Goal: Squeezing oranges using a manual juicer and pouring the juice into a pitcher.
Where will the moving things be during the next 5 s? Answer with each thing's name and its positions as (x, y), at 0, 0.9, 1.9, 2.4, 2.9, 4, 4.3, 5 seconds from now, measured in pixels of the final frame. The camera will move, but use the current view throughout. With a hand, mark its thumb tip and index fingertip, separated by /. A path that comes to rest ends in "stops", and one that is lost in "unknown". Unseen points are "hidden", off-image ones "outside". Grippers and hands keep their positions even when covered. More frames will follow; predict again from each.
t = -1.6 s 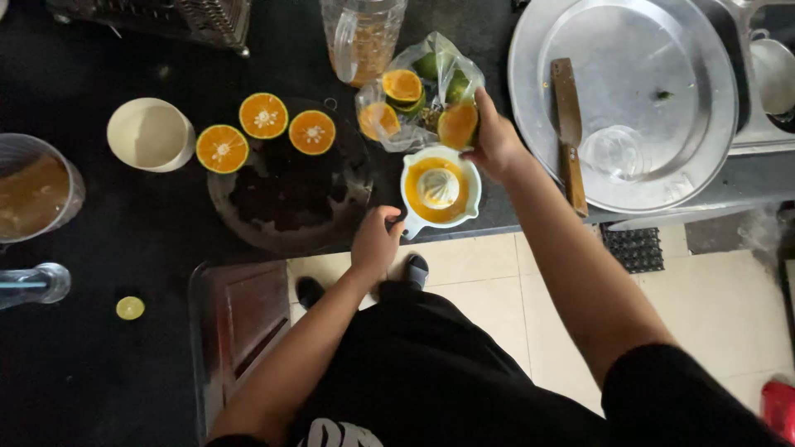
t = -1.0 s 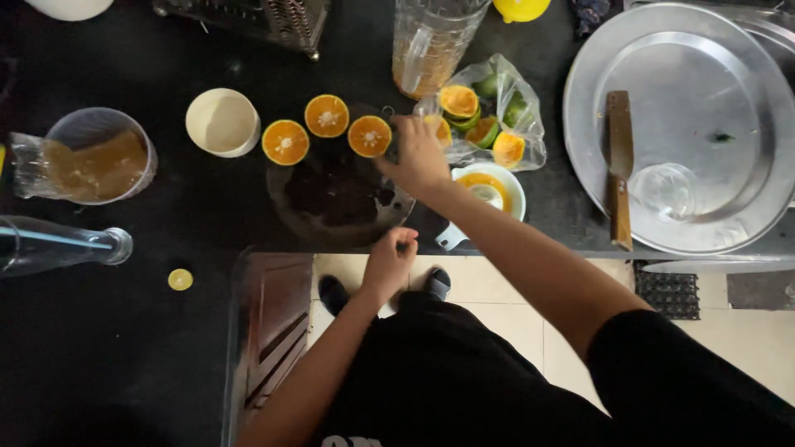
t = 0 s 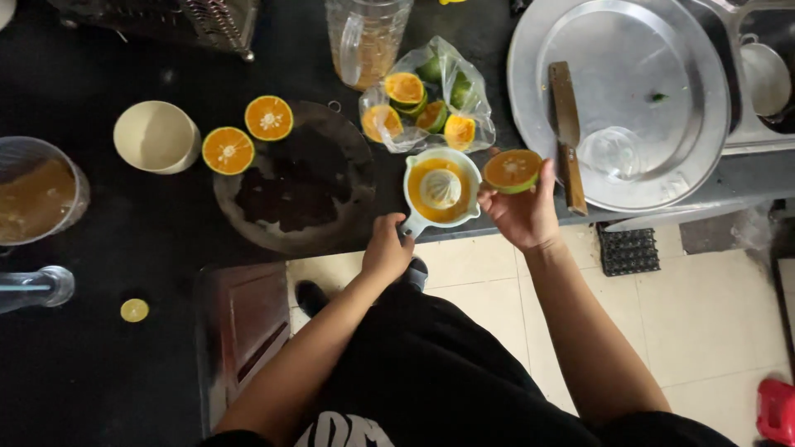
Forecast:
orange half with green rind: (512, 171) (445, 189) (440, 190) (447, 185) (450, 194) (462, 182) (453, 194) (448, 194)
left hand: (411, 239)/(402, 219) (414, 233)/(412, 230) (416, 237)/(412, 240) (416, 237)/(414, 241) (422, 233)/(420, 236) (422, 230)/(420, 234) (419, 232)/(416, 234) (421, 232)/(415, 238)
right hand: (553, 160)/(494, 152) (427, 202)/(439, 169) (429, 185)/(441, 182) (426, 184)/(453, 170) (446, 217)/(435, 183) (460, 171)/(481, 164) (441, 176)/(453, 166) (442, 207)/(447, 179)

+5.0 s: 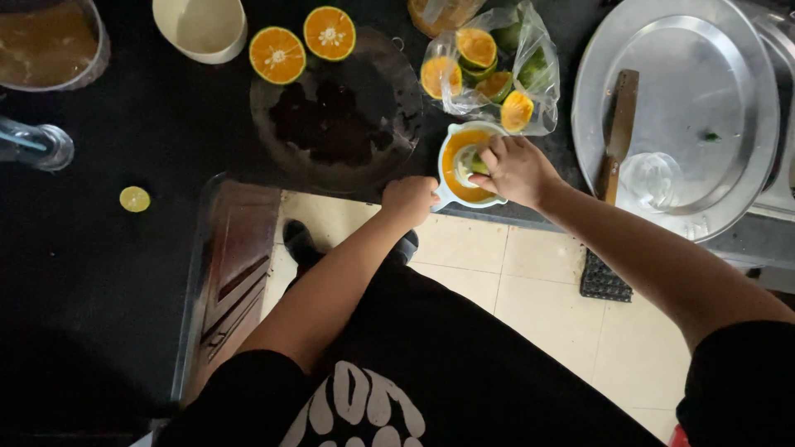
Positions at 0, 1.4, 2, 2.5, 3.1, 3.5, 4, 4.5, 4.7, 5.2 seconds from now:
orange half with green rind: (479, 164) (481, 161) (472, 162) (478, 145) (481, 164) (474, 167) (474, 141) (534, 145) (517, 110) (498, 46)
right hand: (468, 177)/(482, 149) (476, 174)/(477, 141) (455, 174)/(474, 154) (471, 132)/(482, 148) (481, 164)/(469, 142) (461, 190)/(479, 150) (460, 139)/(480, 148) (565, 121)/(521, 143) (544, 98)/(532, 97) (489, 77)/(489, 53)

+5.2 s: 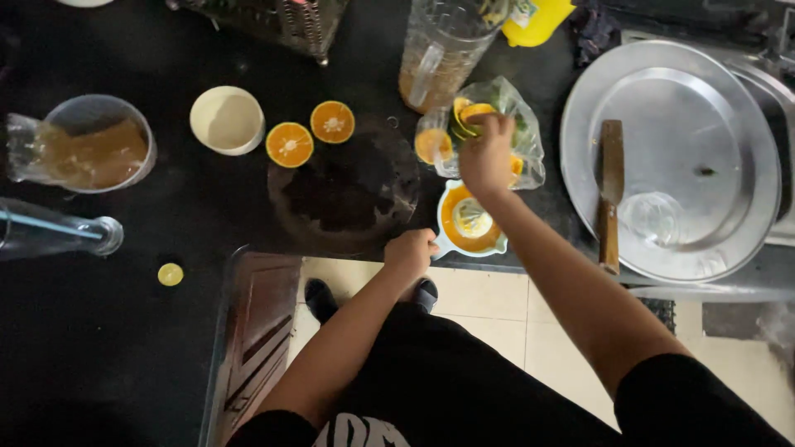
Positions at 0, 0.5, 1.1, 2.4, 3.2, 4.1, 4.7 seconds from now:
orange half with green rind: (332, 122) (327, 120) (438, 182) (471, 214) (466, 208) (469, 216) (462, 207)
right hand: (473, 142)/(469, 123) (330, 151)/(343, 90) (455, 190)/(450, 188) (454, 224)/(461, 204) (454, 206)/(463, 197) (462, 235)/(462, 205) (451, 218)/(459, 206)

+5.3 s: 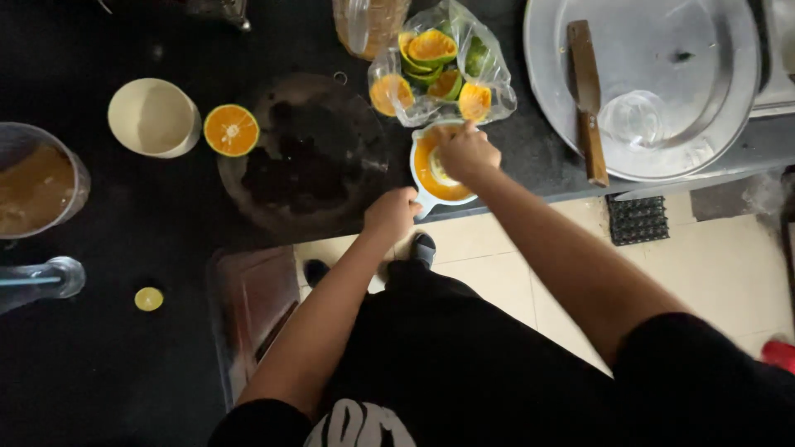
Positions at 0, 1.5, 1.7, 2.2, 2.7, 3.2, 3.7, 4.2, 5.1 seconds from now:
orange half with green rind: (455, 151) (454, 148) (456, 152) (445, 163) (439, 161) (459, 139) (448, 156) (451, 146) (431, 53)
left hand: (419, 209)/(414, 211) (417, 206)/(409, 209) (413, 207)/(407, 210) (412, 207)/(404, 212) (413, 207)/(405, 211) (418, 205)/(403, 213) (416, 207)/(406, 212) (420, 208)/(408, 214) (410, 203)/(405, 185)
right hand: (449, 148)/(447, 137) (447, 131)/(457, 139) (457, 131)/(477, 123) (438, 179)/(434, 147) (432, 180)/(441, 152) (450, 130)/(462, 126) (446, 183)/(434, 153) (432, 149)/(454, 135) (447, 24)/(436, 15)

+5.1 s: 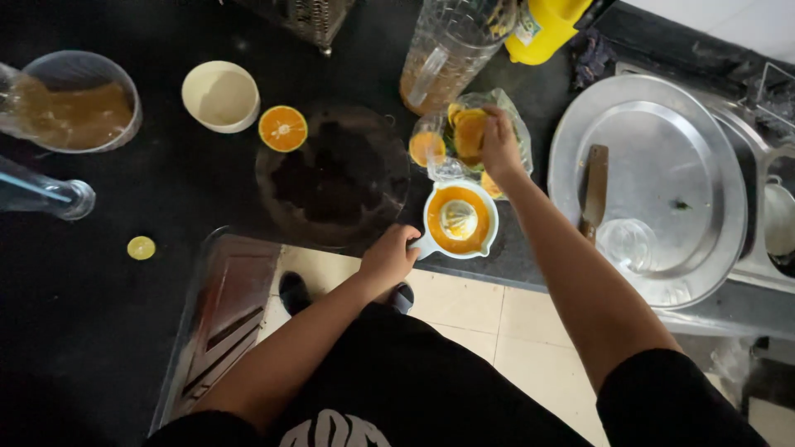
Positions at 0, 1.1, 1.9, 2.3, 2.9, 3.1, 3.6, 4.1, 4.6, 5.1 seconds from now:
orange half with green rind: (471, 134) (445, 166) stops
orange half with green rind: (282, 128) (282, 128) (439, 235) (495, 218) (457, 224) (456, 223) (452, 220) (454, 213) (455, 219) (449, 216)
left hand: (416, 251)/(416, 235) (315, 172)/(277, 138) (440, 263)/(435, 196) (426, 249)/(414, 227) (419, 254)/(417, 251) stops
right hand: (491, 116)/(484, 107) (433, 183)/(451, 156) (478, 216)/(432, 219) (484, 214)/(498, 202) (441, 234)/(451, 202) (439, 235)/(449, 205) (435, 228)/(445, 216) (444, 205)/(460, 203) (441, 232)/(452, 205) (441, 237)/(443, 207)

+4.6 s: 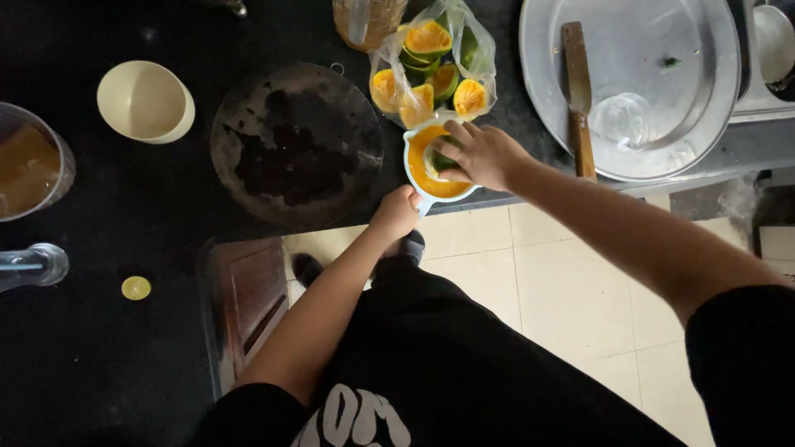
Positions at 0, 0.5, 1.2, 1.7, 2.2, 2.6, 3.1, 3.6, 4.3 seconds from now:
orange half with green rind: (446, 155) (439, 154) (447, 138) (445, 151) (440, 151) (447, 145) (447, 156) (438, 157) (448, 145)
right hand: (436, 173)/(438, 141) (437, 177)/(430, 146) (442, 125)/(453, 136) (443, 176)/(434, 148) (427, 160)/(428, 143) (439, 136)/(452, 132) (436, 174)/(439, 133) (430, 172)/(432, 143) (442, 134)/(461, 138)

